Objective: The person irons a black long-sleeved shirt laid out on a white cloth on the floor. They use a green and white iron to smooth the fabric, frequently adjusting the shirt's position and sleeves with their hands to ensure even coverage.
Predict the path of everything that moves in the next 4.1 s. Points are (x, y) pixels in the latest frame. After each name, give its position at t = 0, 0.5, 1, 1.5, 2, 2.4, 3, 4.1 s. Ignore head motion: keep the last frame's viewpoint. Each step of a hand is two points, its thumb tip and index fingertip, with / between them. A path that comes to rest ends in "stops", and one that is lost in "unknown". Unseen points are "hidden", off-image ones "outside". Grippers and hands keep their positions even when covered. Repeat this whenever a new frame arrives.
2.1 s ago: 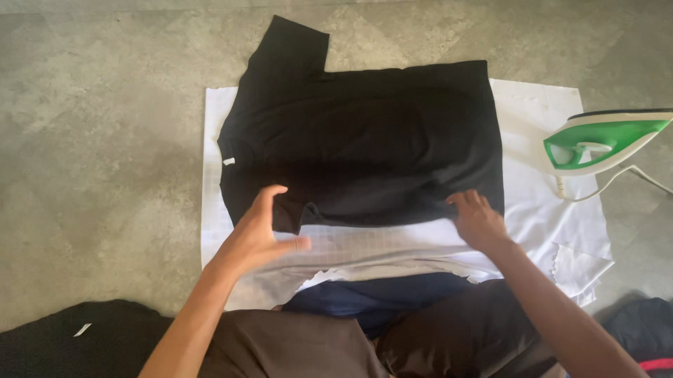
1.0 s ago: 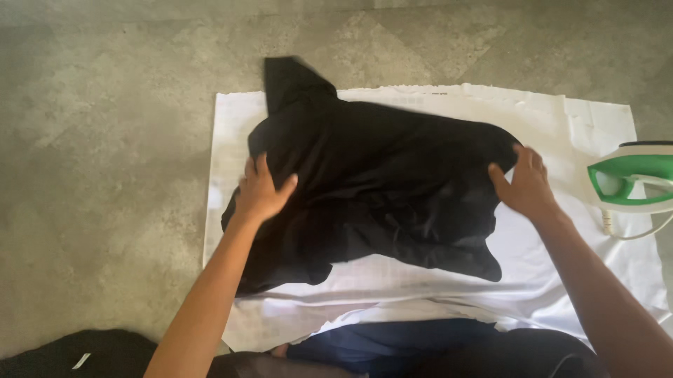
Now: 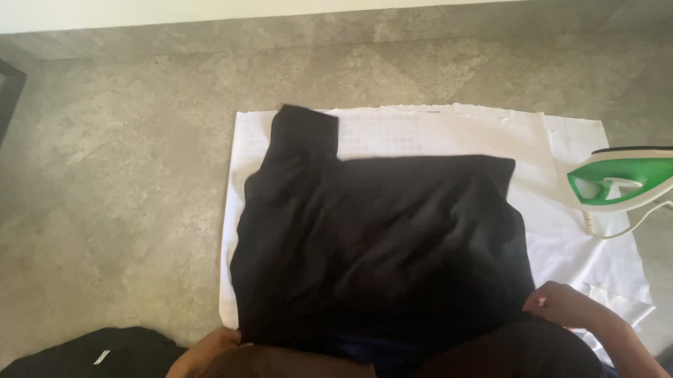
black t-shirt: (379, 247) (386, 237) (391, 226) (379, 236) (386, 245) (392, 247) (391, 243) (390, 250)
left hand: (254, 347)/(244, 360) (329, 152)/(320, 142) (336, 114)/(332, 102) (245, 277)/(226, 262) (251, 290)/(232, 309) (263, 234)/(248, 247) (361, 142)/(353, 142) (325, 183)/(305, 157)
right hand: (537, 309)/(525, 313) (514, 171)/(526, 162) (513, 139)/(527, 125) (502, 252)/(524, 242) (536, 275)/(549, 296) (533, 218)/(542, 214) (486, 192)/(503, 174) (487, 205)/(506, 180)

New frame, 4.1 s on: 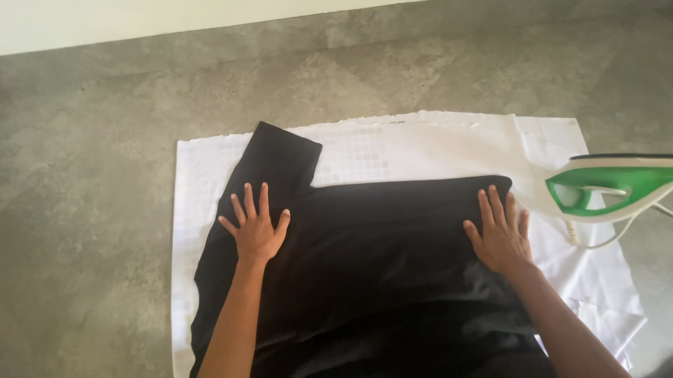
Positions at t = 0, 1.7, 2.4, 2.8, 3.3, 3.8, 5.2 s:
green and white iron: (610, 187) (611, 184) (381, 264) (337, 255) (361, 265) (334, 280) (424, 276)
right hand: (465, 222)/(483, 192) (566, 211)/(598, 209) (363, 250)/(390, 229) (315, 246)/(353, 234) (340, 250)/(379, 239) (317, 274)/(354, 259) (399, 280)/(431, 266)

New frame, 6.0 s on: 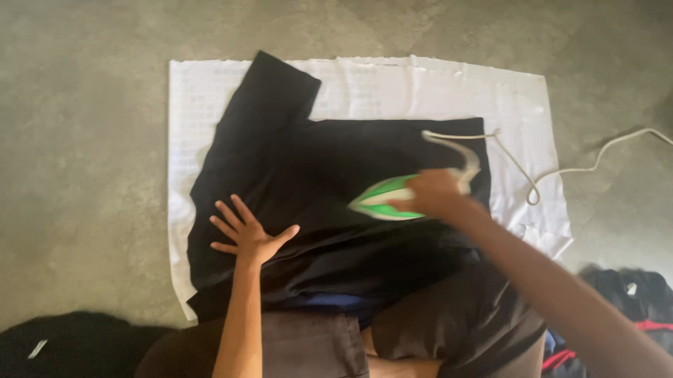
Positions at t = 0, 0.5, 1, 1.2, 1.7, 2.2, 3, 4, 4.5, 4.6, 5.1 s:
green and white iron: (405, 197) (354, 196) (268, 166) (259, 168) (257, 186) (253, 181) (346, 170) (311, 181) (274, 106) (268, 106) (280, 110)
left hand: (299, 229)/(232, 199) (264, 218)/(217, 210) (250, 222)/(213, 201) (240, 224)/(211, 203) (225, 228)/(213, 201) (193, 213)/(180, 192) (237, 211)/(211, 190) (238, 212)/(220, 184) (238, 212)/(220, 190) stops
right hand: (387, 206)/(413, 196) (333, 204)/(362, 189) (238, 161)/(278, 154) (226, 161)/(268, 153) (227, 181)/(267, 168) (221, 183)/(260, 172) (327, 163)/(352, 168) (285, 186)/(319, 178) (246, 106)/(281, 96) (242, 104)/(273, 92) (265, 115)/(287, 99)

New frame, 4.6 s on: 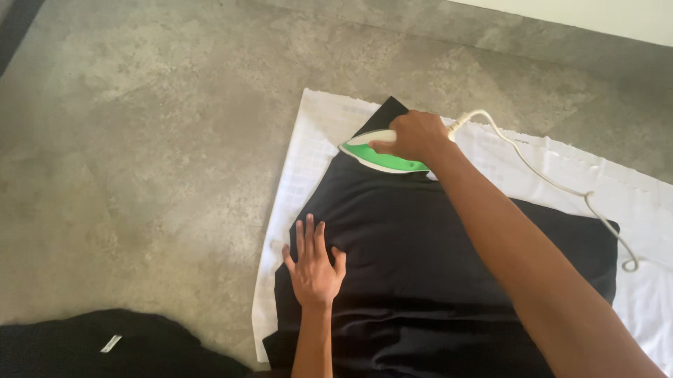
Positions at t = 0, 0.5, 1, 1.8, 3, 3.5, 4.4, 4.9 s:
green and white iron: (391, 150) (402, 157) (392, 147) (420, 127) (404, 147) (393, 153) (476, 234) (413, 236)
left hand: (334, 250)/(323, 223) (334, 251)/(323, 224) (332, 248)/(321, 229) (331, 247)/(322, 229) (332, 251)/(322, 227) (332, 251)/(322, 226) (362, 165)/(365, 146) (374, 140)/(367, 118)
right hand: (369, 144)/(397, 136) (388, 160)/(409, 147) (371, 143)/(404, 141) (404, 102)/(435, 118) (382, 147)/(414, 141) (372, 151)/(401, 141) (453, 234)/(481, 232) (386, 254)/(407, 246)

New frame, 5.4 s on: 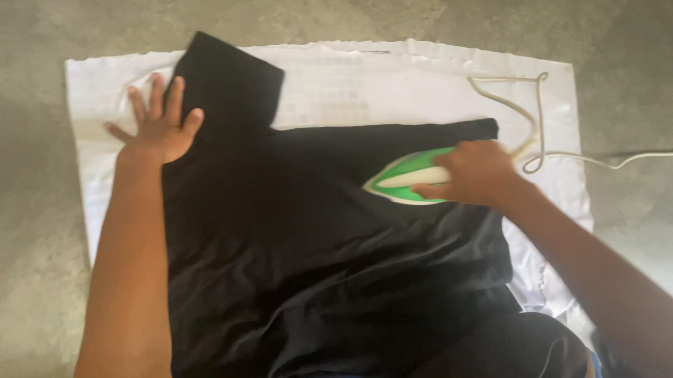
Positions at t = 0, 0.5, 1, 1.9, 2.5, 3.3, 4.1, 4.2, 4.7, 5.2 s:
black t-shirt: (326, 247) (326, 247) (314, 224) (314, 233) stops
green and white iron: (436, 176) (525, 166) (540, 233) (393, 191) (210, 186) (368, 177) (311, 219) (385, 206) (272, 224) (183, 226)
left hand: (199, 110)/(178, 80) (385, 123)/(401, 96) (457, 146)/(470, 118) (157, 189)/(146, 156) (108, 220)/(80, 196) (111, 222)/(116, 198) (113, 220)/(115, 195) (113, 221)/(114, 196) (87, 226)/(107, 202) (50, 238)/(48, 197)
right hand: (412, 194)/(446, 179) (504, 172)/(528, 174) (532, 239)/(548, 243) (366, 202)/(404, 188) (154, 189)/(210, 175) (333, 178)/(375, 165) (282, 237)/(320, 214) (359, 224)/(394, 202) (238, 243)/(284, 216) (120, 238)/(187, 213)

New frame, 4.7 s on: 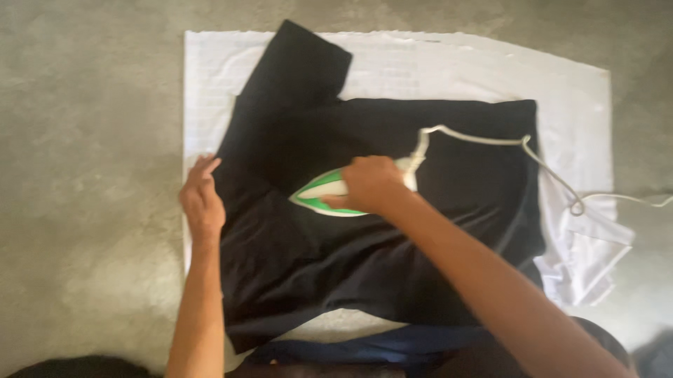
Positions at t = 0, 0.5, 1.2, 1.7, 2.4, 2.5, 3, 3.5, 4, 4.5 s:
green and white iron: (350, 190) (281, 180) (499, 190) (302, 184) (316, 169) (370, 162) (456, 165) (365, 167) (406, 186) (277, 192)
left hand: (204, 174)/(219, 158) (185, 175)/(184, 146) (236, 182)/(232, 154) (203, 178)/(188, 153) (218, 182)/(215, 159) (224, 180)/(224, 160) (227, 179)/(231, 156) (219, 177)/(216, 158) (214, 176)/(212, 154) (183, 176)/(178, 147)
right hand: (323, 200)/(358, 186) (239, 180)/(282, 173) (479, 199)/(509, 191) (264, 189)/(302, 180) (284, 165)/(316, 158) (342, 158)/(375, 153) (427, 151)/(454, 162) (339, 155)/(361, 161) (380, 184)/(415, 186) (233, 198)/(276, 188)

